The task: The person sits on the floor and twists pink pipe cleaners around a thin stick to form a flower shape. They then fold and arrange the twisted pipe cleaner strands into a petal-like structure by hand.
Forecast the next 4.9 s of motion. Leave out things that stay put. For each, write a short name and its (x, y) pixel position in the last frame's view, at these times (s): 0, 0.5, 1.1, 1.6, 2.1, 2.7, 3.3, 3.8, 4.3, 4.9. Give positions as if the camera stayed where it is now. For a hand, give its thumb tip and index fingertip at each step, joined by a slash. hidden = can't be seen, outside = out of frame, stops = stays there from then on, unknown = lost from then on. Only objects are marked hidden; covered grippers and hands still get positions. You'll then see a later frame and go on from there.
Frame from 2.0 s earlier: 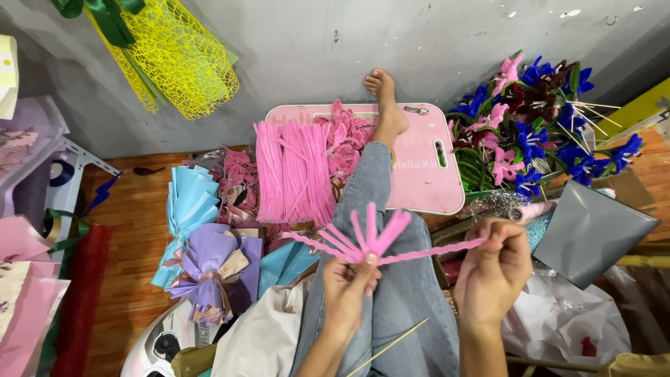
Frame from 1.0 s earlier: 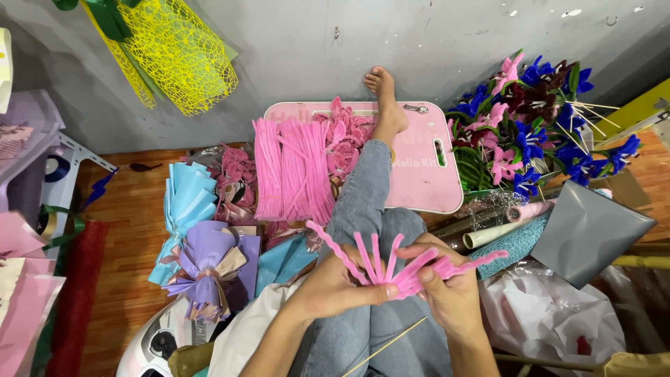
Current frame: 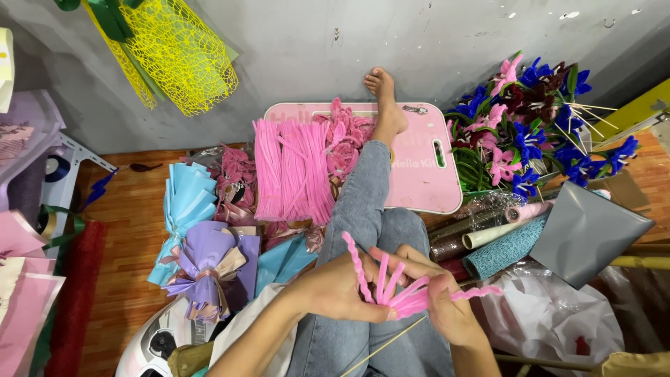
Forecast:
pink pipe cleaner petal: (396, 298) (411, 283) (427, 273) (423, 281) (431, 285) (442, 292) (364, 297) (454, 261) (487, 257) (434, 267)
left hand: (394, 317)/(367, 305) (411, 306)/(404, 301) (414, 274)/(418, 278) (411, 296)/(405, 299) (414, 307)/(388, 313) (410, 298)/(403, 314) (330, 296)/(334, 318) (419, 252)/(413, 274) (450, 254)/(447, 264) (428, 257)/(420, 273)
right hand: (444, 277)/(372, 255) (450, 258)/(389, 219) (480, 262)/(431, 213) (439, 276)/(373, 236) (425, 281)/(365, 253) (421, 306)/(378, 233) (375, 271)/(322, 241) (456, 233)/(412, 202) (489, 235)/(440, 191) (462, 249)/(389, 214)

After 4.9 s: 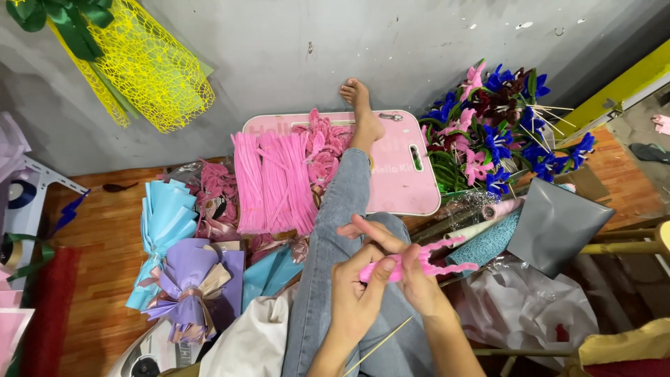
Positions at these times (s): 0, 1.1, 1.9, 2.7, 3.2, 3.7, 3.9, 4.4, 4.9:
pink pipe cleaner petal: (398, 268) (393, 248) (378, 254) (375, 259) (364, 261) (368, 261) (366, 260) (370, 272) (364, 258)
left hand: (391, 260)/(388, 276) (386, 250)/(392, 257) (359, 245)/(380, 243) (368, 249)/(370, 251) (371, 246)/(369, 265) (351, 250)/(379, 242) (342, 251)/(370, 243) (339, 248)/(337, 260) (338, 249)/(343, 242)
right hand: (418, 248)/(352, 222) (383, 225)/(343, 222) (396, 229)/(366, 196) (392, 256)/(360, 202) (385, 250)/(362, 198) (394, 244)/(366, 196) (394, 249)/(368, 200) (379, 258)/(355, 212) (389, 257)/(371, 197)

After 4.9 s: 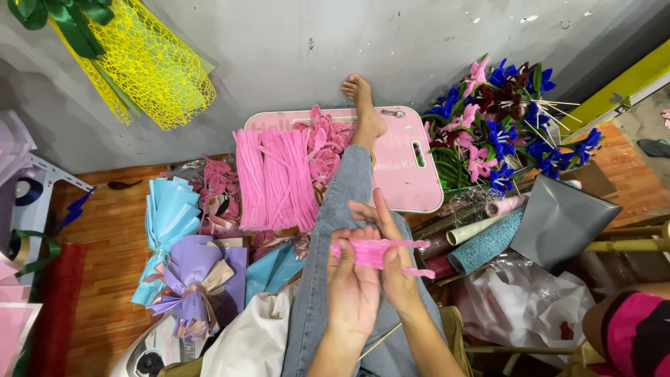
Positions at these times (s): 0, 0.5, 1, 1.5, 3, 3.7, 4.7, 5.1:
pink pipe cleaner petal: (370, 253) (347, 253) (346, 261) (339, 258) (388, 263) (435, 275) (429, 279) (424, 275)
left hand: (344, 243)/(348, 236) (353, 246)/(350, 219) (355, 245)/(361, 249) (352, 239)/(356, 247) (387, 260)/(407, 265) (414, 277)/(402, 296) (402, 282)/(392, 295) (404, 277)/(393, 292)
right hand: (396, 253)/(378, 192) (364, 249)/(366, 240) (371, 265)/(379, 250) (363, 256)/(366, 242) (421, 247)/(382, 215) (453, 277)/(403, 253) (423, 281)/(375, 228) (430, 264)/(377, 222)

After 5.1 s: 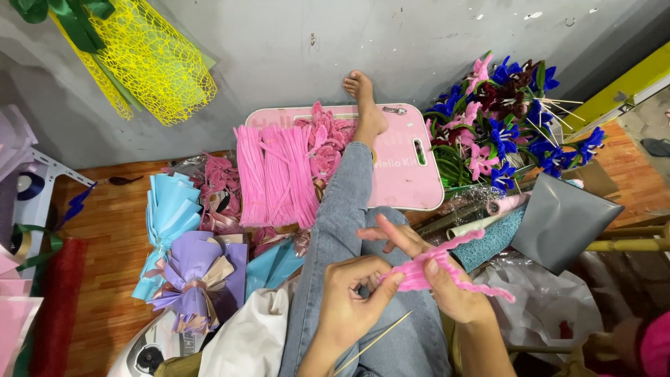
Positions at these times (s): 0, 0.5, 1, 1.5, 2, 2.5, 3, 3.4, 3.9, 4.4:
pink pipe cleaner petal: (424, 272) (429, 280) (438, 269) (438, 256) (442, 254) (441, 251) (431, 236) (410, 220) (413, 222) (418, 234)
left hand: (404, 274)/(392, 289) (409, 283)/(394, 299) (409, 266)/(406, 283) (428, 275)/(400, 269) (418, 263)/(403, 269) (424, 274)/(415, 275) (398, 246)/(397, 257) (382, 231)/(389, 247) (392, 245)/(385, 260) (396, 255)/(382, 271)
right hand: (430, 260)/(377, 218) (441, 265)/(377, 245) (462, 235)/(404, 252) (450, 221)/(399, 233) (458, 218)/(401, 231) (459, 215)/(400, 216) (407, 242)/(395, 210) (394, 237)/(406, 217) (403, 243)/(412, 230) (417, 251)/(391, 245)

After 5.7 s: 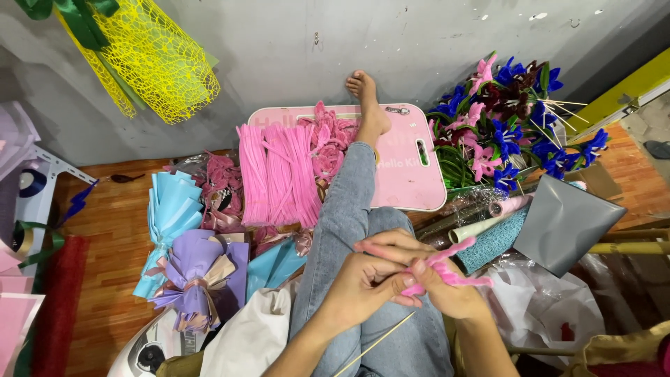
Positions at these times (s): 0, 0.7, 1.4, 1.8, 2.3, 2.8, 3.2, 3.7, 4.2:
pink pipe cleaner petal: (431, 271) (396, 258) (389, 268) (375, 267) (376, 266) (378, 268) (381, 268) (387, 266) (402, 272)
left hand: (417, 280)/(432, 272) (389, 245)/(396, 255) (396, 251)/(399, 259) (380, 257)/(378, 261) (377, 256)/(377, 262) (381, 256)/(380, 257) (385, 255)/(391, 255) (386, 253)/(398, 265) (382, 248)/(392, 259)
right hand: (419, 266)/(369, 239) (414, 254)/(410, 216) (411, 251)/(419, 253) (392, 270)/(403, 253) (396, 268)/(416, 249) (399, 275)/(402, 243) (402, 271)/(379, 218) (405, 264)/(376, 211) (431, 259)/(394, 205)

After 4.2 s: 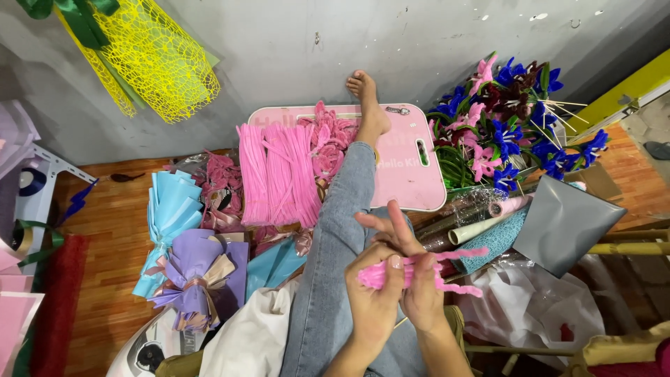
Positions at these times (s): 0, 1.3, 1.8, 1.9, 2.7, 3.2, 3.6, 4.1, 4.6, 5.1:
pink pipe cleaner petal: (402, 272) (361, 265) (370, 255) (369, 253) (366, 252) (367, 254) (351, 246) (349, 242) (369, 257) (351, 245)
left hand: (382, 248)/(391, 259) (370, 248)/(373, 259) (383, 253)/(385, 249) (380, 247)/(385, 249) (381, 245)/(383, 256) (387, 246)/(386, 255) (365, 236)/(368, 240) (368, 235)/(372, 242) (387, 258)/(383, 262) (358, 235)/(366, 239)
right hand: (431, 259)/(394, 205) (387, 283)/(391, 248) (392, 254)/(399, 248) (392, 253)/(401, 249) (391, 252)/(402, 248) (395, 252)/(401, 246) (391, 255)/(399, 253) (403, 266)/(389, 264) (389, 237)/(385, 237) (372, 255)/(372, 257)

